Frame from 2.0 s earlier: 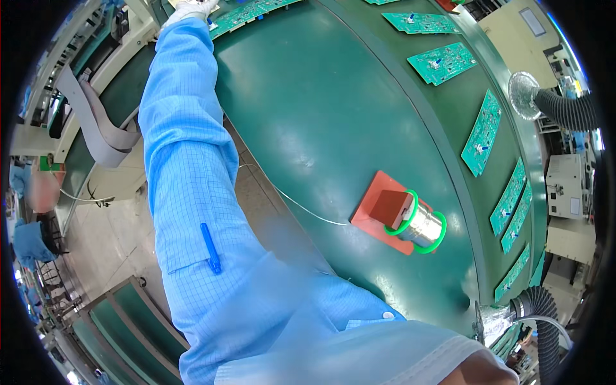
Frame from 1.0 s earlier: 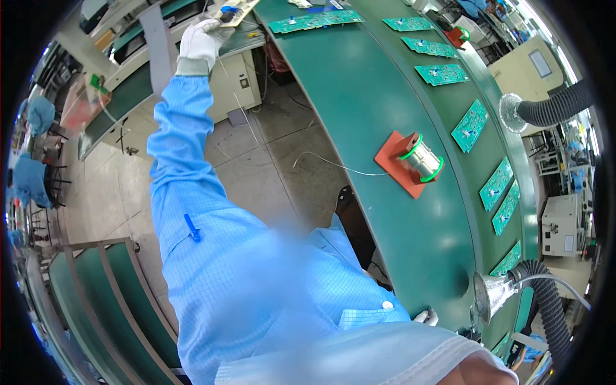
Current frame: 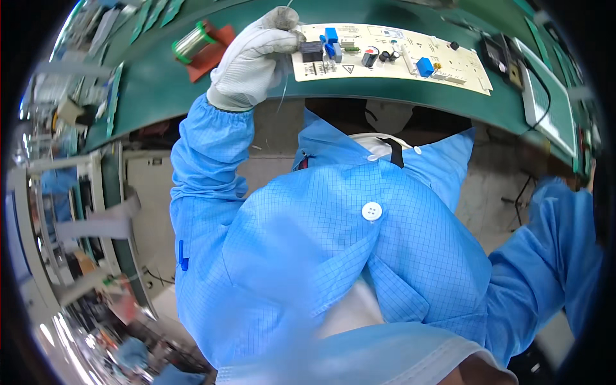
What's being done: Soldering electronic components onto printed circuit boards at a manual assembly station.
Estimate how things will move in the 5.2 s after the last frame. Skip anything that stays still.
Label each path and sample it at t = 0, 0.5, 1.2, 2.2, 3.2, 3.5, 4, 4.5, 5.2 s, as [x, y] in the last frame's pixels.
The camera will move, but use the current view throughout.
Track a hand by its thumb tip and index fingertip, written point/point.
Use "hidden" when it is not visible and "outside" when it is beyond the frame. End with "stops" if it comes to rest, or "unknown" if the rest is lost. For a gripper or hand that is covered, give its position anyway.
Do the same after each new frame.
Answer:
long cream and green circuit board: [395, 55] [428, 75] [422, 71] [424, 71] [416, 41] [410, 40] [414, 56] stops
soldering iron: [511, 52] [511, 52] [511, 52] [511, 52] [511, 52] [519, 64] [530, 76] [438, 51] [426, 53]
black cylindrical capacitor: [370, 58] [418, 75] [423, 71] [404, 66] [400, 27] hidden hidden hidden hidden
thin silver solder wire: [285, 87] [369, 16] [361, 24] [349, 24] [345, 15] [332, 24] [352, 39] [382, 40] [389, 41]
left hand: [288, 39]/[304, 15] [364, 44]/[369, 39] [380, 47]/[371, 39] [355, 54]/[353, 47] [333, 22]/[357, 27] [348, 32]/[345, 42] [361, 66]/[347, 63] [371, 49]/[367, 44] [382, 46]/[378, 39]

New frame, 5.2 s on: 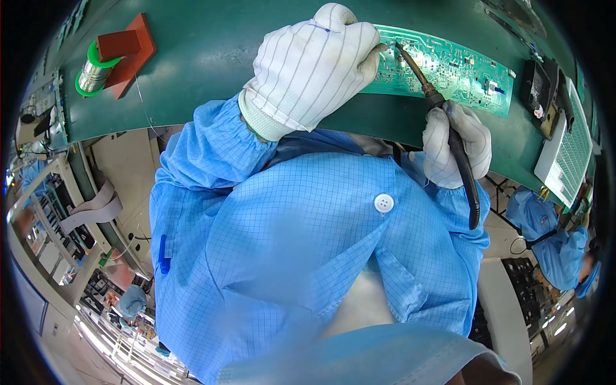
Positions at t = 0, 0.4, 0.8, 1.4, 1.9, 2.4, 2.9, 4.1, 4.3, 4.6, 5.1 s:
long cream and green circuit board: [426, 64] [425, 64] [430, 64] [430, 64] [430, 65] [431, 64] [434, 69] [432, 114] [433, 115] [429, 113] [429, 113]
soldering iron: [442, 112] [443, 114] [456, 128] [457, 131] [455, 133] [455, 134] [493, 159] [574, 123] [574, 113] stops
dark metal tweezers: [508, 28] [508, 28] [508, 28] [508, 28] [508, 28] [508, 28] [508, 28] [508, 28] [508, 28] [497, 17] [519, 53]
thin silver solder wire: [387, 44] [337, 3] [334, 3] [329, 4] [339, 5] [348, 7] [358, 10] [356, 142] [362, 136] [412, 24] [426, 18]
left hand: [372, 49]/[365, 41] [352, 37]/[318, 32] [350, 41]/[321, 27] [348, 45]/[323, 33] [348, 48]/[317, 36] [349, 48]/[316, 37] [349, 55]/[325, 41] [332, 126]/[336, 124] [339, 127]/[332, 122] [372, 45]/[370, 23] [386, 65]/[389, 37]
right hand: [424, 109]/[447, 109] [428, 111]/[449, 114] [434, 131]/[460, 129] [437, 136]/[460, 133] [454, 136]/[467, 136] [443, 138]/[465, 138] [484, 163]/[492, 162] [563, 128]/[562, 115] [549, 90]/[551, 76] [508, 31]/[512, 31] [520, 62]/[506, 36]

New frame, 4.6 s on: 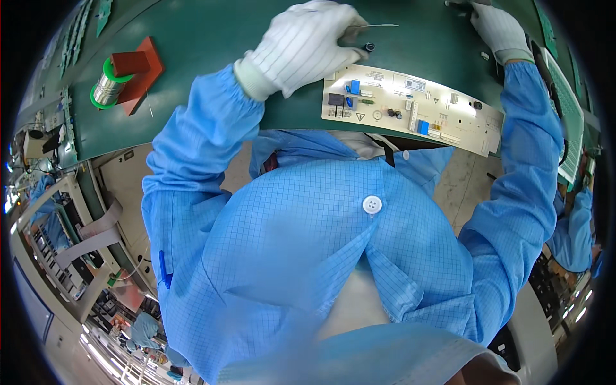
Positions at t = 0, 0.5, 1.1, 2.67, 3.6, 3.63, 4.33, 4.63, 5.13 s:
dark metal tweezers: [462, 5] [489, 35] [451, 18] [406, 63] [407, 71] [408, 71] [403, 72] [414, 62] [400, 78]
black cylindrical capacitor: [369, 46] [375, 48] [369, 50] [370, 52] [368, 56] [368, 56] [373, 57] [372, 57] [373, 66]
thin silver solder wire: [382, 26] [392, 18] [367, 10] [361, 12] [351, 13] [351, 12] [356, 13] [350, 12] [356, 17]
left hand: [351, 51]/[346, 32] [364, 66]/[363, 41] [386, 73]/[355, 40] [352, 48]/[373, 50] [353, 51]/[371, 57] [353, 52]/[371, 57] [358, 55]/[373, 58] stops
right hand: [476, 17]/[481, 16] [491, 43]/[475, 22] [444, 23]/[459, 22] [427, 77]/[424, 50] [417, 90]/[417, 66] [418, 91]/[417, 67] [410, 88]/[412, 66] [420, 82]/[427, 62] [408, 90]/[413, 70]

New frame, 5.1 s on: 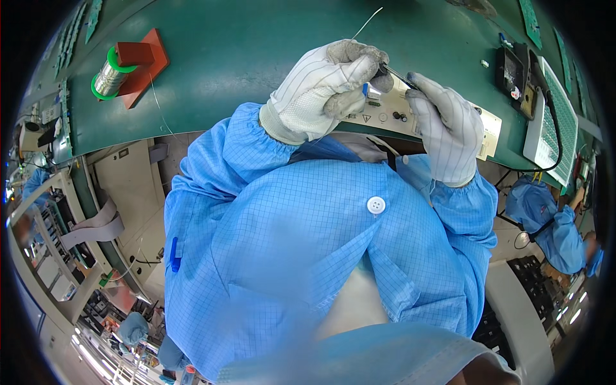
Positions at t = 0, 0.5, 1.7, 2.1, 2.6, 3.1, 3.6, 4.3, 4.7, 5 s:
long cream and green circuit board: [410, 109] [410, 109] [421, 98] [413, 102] [409, 102] [407, 100] stops
dark metal tweezers: [405, 82] [440, 37] [449, 47] stops
black cylindrical capacitor: [381, 69] [377, 55] [415, 98] [410, 100] [412, 104] [411, 103] [411, 102] [414, 100] [411, 101] [409, 103]
thin silver solder wire: [368, 21] [359, 25] [380, 98] [372, 90] [369, 87] [372, 83] [373, 79] stops
left hand: [366, 54]/[382, 64] [358, 59]/[370, 41] [359, 121]/[367, 78] [367, 125]/[360, 79] [361, 122]/[354, 82] [360, 119]/[352, 82] [362, 117]/[351, 82] [363, 115]/[350, 81] [365, 113]/[349, 85] [365, 115]/[350, 87]
right hand: [413, 94]/[418, 75] [437, 52]/[438, 30] [426, 104]/[418, 88] [420, 100]/[416, 84] [418, 101]/[413, 84] [420, 99]/[418, 85] [419, 97]/[415, 86] [423, 96]/[419, 80] [422, 105]/[418, 90] [417, 105]/[415, 83]

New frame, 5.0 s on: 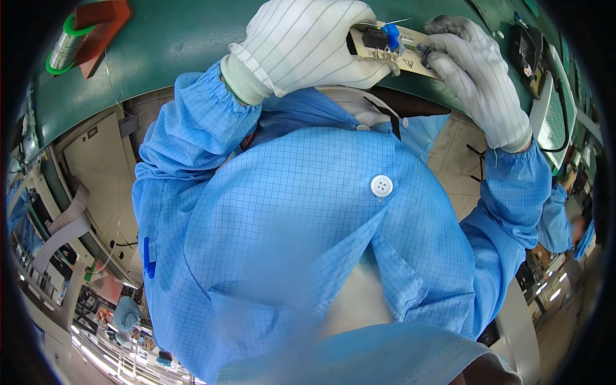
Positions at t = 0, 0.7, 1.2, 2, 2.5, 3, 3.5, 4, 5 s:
long cream and green circuit board: [420, 53] [447, 62] [467, 57] [456, 34] [452, 36] [435, 29] [438, 22] stops
soldering iron: [546, 57] [546, 57] [546, 65] [478, 80] [474, 71] [477, 79] [449, 75] [443, 67] [561, 107]
thin silver solder wire: [391, 22] [450, 49] [444, 40] outside outside outside [401, 6] [395, 3] outside
left hand: [377, 63]/[361, 30] [401, 53]/[418, 25] [409, 35]/[422, 16] [362, 31]/[408, 20] [365, 35]/[412, 24] [362, 15]/[391, 7] [381, 8]/outside [370, 11]/[367, 1] [337, 1]/outside
right hand: [437, 61]/[434, 38] [443, 67]/[450, 37] [553, 107]/[558, 105] [489, 99]/[497, 82] [494, 90]/[492, 71] [488, 96]/[492, 81] [449, 82]/[461, 71] [438, 73]/[451, 62] [571, 124]/[567, 119]

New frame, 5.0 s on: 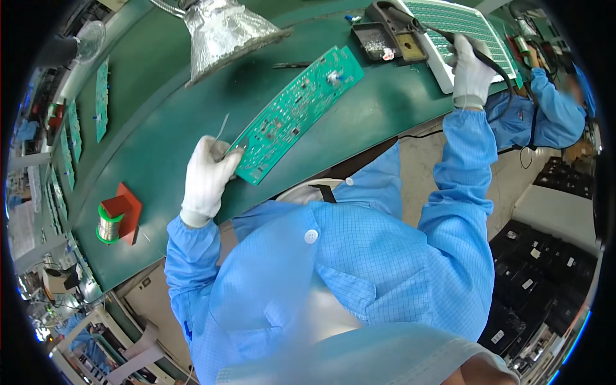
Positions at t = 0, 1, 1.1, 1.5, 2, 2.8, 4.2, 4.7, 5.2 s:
long cream and green circuit board: [292, 114] [147, 57] [148, 53] [145, 54] [141, 60] [130, 69] stops
soldering iron: [445, 36] [410, 23] [410, 23] [410, 23] [410, 23] [410, 23] [410, 23] [410, 23] hidden
thin silver solder wire: [222, 126] [129, 83] [131, 83] [194, 187] hidden hidden hidden [102, 143] hidden
left hand: [236, 153]/[222, 155] [138, 82]/[132, 94] [140, 83]/[132, 95] [140, 84]/[132, 94] [141, 80]/[140, 87] [142, 86]/[141, 89] [109, 153]/[105, 171] [121, 127]/[117, 138] [151, 167]/[156, 155]
right hand: [457, 37]/[456, 37] [360, 86]/[359, 78] [356, 85]/[357, 78] [353, 91]/[352, 84] [366, 81]/[366, 74] [361, 81]/[359, 72] outside outside unknown

